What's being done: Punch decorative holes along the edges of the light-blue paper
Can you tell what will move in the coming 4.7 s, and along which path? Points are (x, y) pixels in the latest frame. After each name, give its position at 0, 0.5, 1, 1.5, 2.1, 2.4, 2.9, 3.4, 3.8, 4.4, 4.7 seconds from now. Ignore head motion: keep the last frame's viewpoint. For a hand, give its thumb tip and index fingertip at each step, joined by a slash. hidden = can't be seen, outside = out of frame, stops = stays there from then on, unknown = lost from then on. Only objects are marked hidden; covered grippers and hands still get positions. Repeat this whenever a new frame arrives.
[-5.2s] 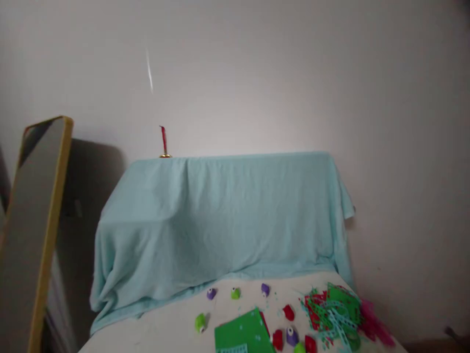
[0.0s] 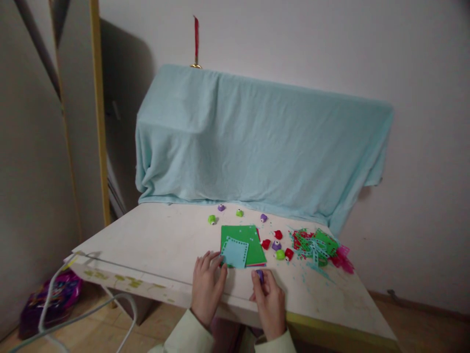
light-blue paper square: (235, 253) (235, 255) (236, 253) (252, 271) (241, 262) (245, 266) (242, 262) (241, 260) (243, 264) (246, 265) (248, 265)
purple craft punch: (260, 277) (260, 276) (261, 274) (267, 290) (266, 283) (257, 282) (256, 281) (254, 280) (254, 282) (256, 280) (251, 284)
left hand: (225, 266)/(227, 258) (224, 259)/(217, 252) (223, 257)/(221, 258) (233, 270)/(230, 269) (240, 276)/(240, 290) (240, 277)/(240, 288) (240, 276)/(241, 285) (239, 275)/(239, 285) (239, 275)/(241, 278) (240, 275)/(241, 281) (243, 278)/(244, 285)
right hand: (256, 275)/(256, 279) (256, 275)/(256, 279) (257, 277)/(257, 281) (272, 288)/(264, 283) (269, 285)/(264, 276) (256, 287)/(258, 276) (257, 285)/(258, 275) (255, 286)/(254, 276) (255, 288)/(255, 275) (257, 284)/(257, 276) (251, 289)/(252, 279)

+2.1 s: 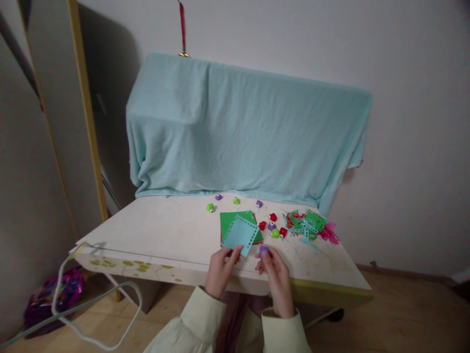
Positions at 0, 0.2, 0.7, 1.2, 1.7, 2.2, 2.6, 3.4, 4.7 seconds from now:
light-blue paper square: (240, 235) (244, 239) (242, 236) (240, 235) (242, 237) (245, 238) (246, 238) (250, 242) (235, 233)
purple craft punch: (264, 252) (255, 252) (255, 252) (252, 251) (253, 252) (254, 250) (250, 253) (247, 258) (249, 250)
right hand: (266, 253)/(262, 248) (254, 256)/(256, 248) (255, 254)/(256, 248) (254, 254)/(253, 249) (254, 256)/(254, 247) (256, 253)/(255, 248) (251, 257)/(251, 250) (245, 260)/(244, 254) (254, 247)/(251, 250)

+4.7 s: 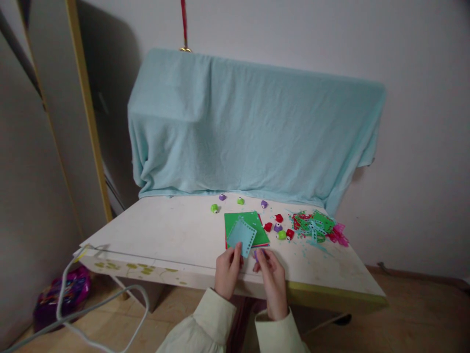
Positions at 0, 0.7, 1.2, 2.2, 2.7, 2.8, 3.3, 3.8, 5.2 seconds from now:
light-blue paper square: (242, 236) (237, 236) (239, 236) (242, 239) (234, 238) (232, 234) (228, 231) (243, 237) (246, 244)
purple craft punch: (256, 254) (282, 248) (297, 250) hidden hidden hidden (254, 255) (255, 249) (254, 260)
left hand: (240, 248)/(242, 263) (237, 247)/(240, 263) (239, 248)/(241, 264) (240, 248)/(240, 265) (234, 245)/(236, 262) (230, 244)/(232, 261) (234, 247)/(237, 260) (247, 254)/(246, 271) (245, 258)/(247, 266)
right hand: (261, 251)/(258, 254) (284, 240)/(279, 243) (302, 246)/(301, 247) unknown

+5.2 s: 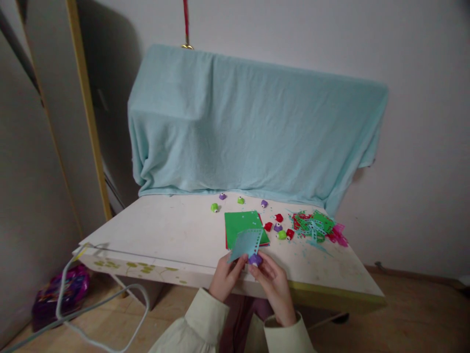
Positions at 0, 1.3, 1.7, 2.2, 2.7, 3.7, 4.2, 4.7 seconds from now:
purple craft punch: (255, 260) (255, 263) (257, 265) (256, 258) (273, 246) (267, 255) (268, 255) (272, 256)
left hand: (245, 258)/(248, 266) (247, 261)/(247, 271) (247, 263)/(248, 272) (243, 257)/(242, 269) (241, 254)/(242, 267) (244, 255)/(245, 265) (241, 252)/(241, 255) (244, 253)/(242, 261)
right hand: (254, 266)/(255, 251) (253, 267)/(253, 259) (252, 265)/(252, 261) (255, 260)/(255, 254) (276, 245)/(274, 243) (275, 250)/(266, 250) (277, 252)/(268, 251) (281, 251)/(272, 250)

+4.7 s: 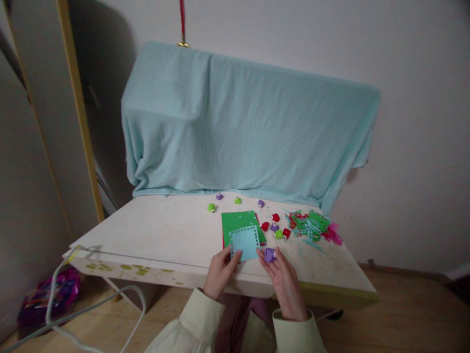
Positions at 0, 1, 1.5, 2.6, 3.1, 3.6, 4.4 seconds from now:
light-blue paper square: (245, 243) (251, 251) (249, 254) (245, 246) (244, 244) (241, 241) (213, 231)
purple craft punch: (269, 255) (277, 256) (277, 262) (277, 267) (281, 259) (278, 260) (256, 229)
left hand: (241, 253)/(239, 261) (243, 257)/(241, 266) (242, 255)/(239, 265) (238, 251)/(236, 263) (237, 251)/(237, 264) (232, 247)/(237, 263) (223, 244)/(226, 245)
right hand: (278, 251)/(269, 250) (265, 243)/(264, 244) (263, 251)/(263, 255) (264, 258)/(263, 259) (275, 258)/(274, 247) (272, 259)/(272, 253) (263, 231)/(263, 220)

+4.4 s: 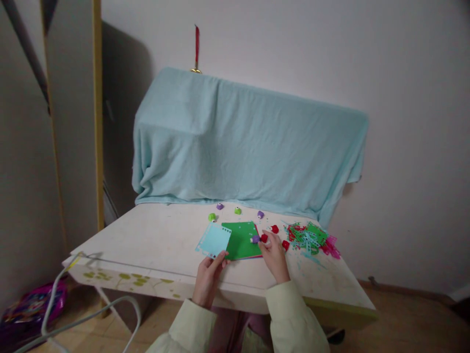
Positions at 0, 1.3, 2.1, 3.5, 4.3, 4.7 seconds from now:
light-blue paper square: (214, 240) (216, 242) (224, 248) (238, 255) (237, 255) (239, 259)
red craft punch: (264, 238) (267, 242) (260, 252) (255, 259) stops
left hand: (224, 254)/(226, 255) (226, 255)/(229, 259) (233, 256)/(237, 261) (239, 263)/(239, 275) stops
right hand: (263, 242)/(263, 231) (265, 246)/(266, 241) (262, 255)/(260, 248) (256, 262)/(255, 254) (255, 263)/(255, 254) (251, 267)/(252, 262)

